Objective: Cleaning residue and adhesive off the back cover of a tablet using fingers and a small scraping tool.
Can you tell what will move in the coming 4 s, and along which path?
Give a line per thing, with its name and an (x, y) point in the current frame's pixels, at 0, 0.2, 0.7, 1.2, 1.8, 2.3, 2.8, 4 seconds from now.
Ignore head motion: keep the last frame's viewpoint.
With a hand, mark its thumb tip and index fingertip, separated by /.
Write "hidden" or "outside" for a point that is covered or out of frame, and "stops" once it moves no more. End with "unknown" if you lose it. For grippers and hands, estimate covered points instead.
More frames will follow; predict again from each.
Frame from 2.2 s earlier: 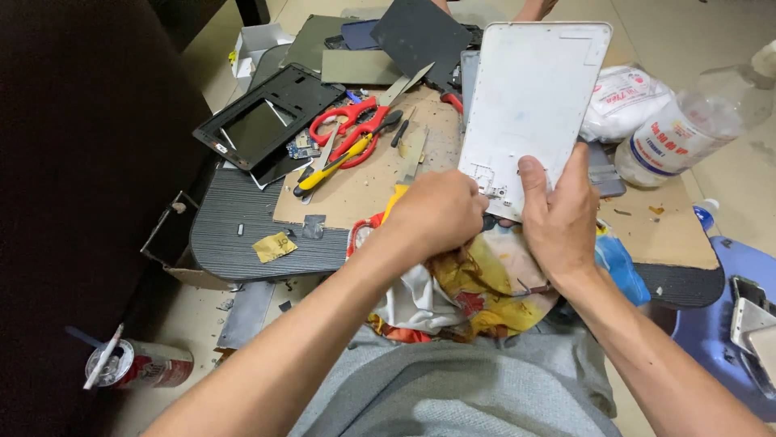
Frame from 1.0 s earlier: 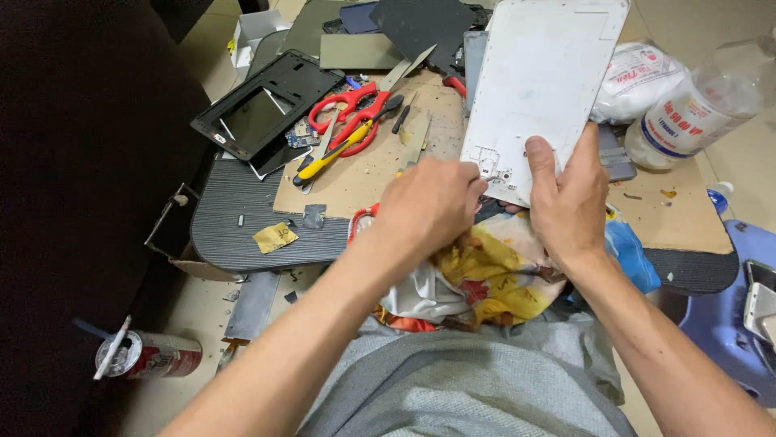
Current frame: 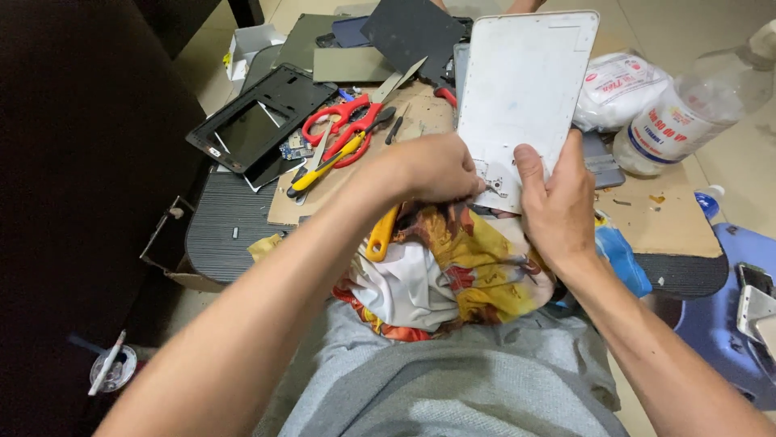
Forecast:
left hand: (468, 180)/(468, 192) (470, 194)/(465, 202) (465, 179)/(465, 184) (473, 192)/(475, 204) (481, 197)/(471, 208) (474, 193)/(473, 210) (469, 194)/(466, 206) (475, 189)/(471, 208)

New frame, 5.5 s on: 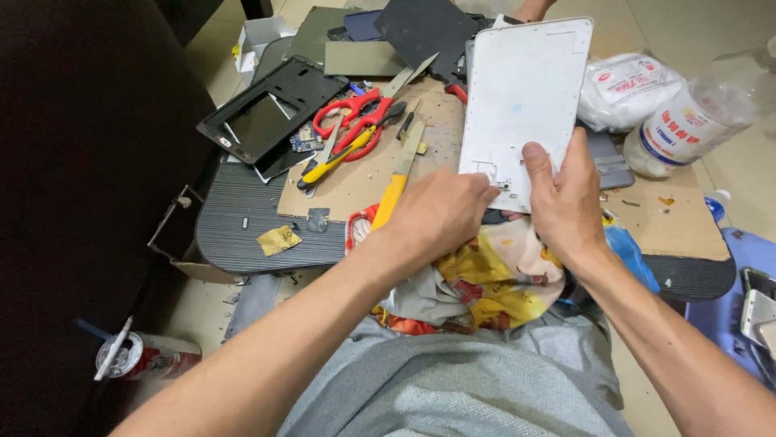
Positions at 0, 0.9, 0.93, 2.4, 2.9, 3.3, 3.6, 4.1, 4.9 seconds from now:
left hand: (487, 186)/(478, 206) (480, 182)/(468, 203) (480, 183)/(469, 204) (486, 190)/(474, 213) (490, 199)/(473, 210) (496, 196)/(473, 214) (496, 200)/(477, 211) (493, 195)/(473, 208) (493, 190)/(471, 209)

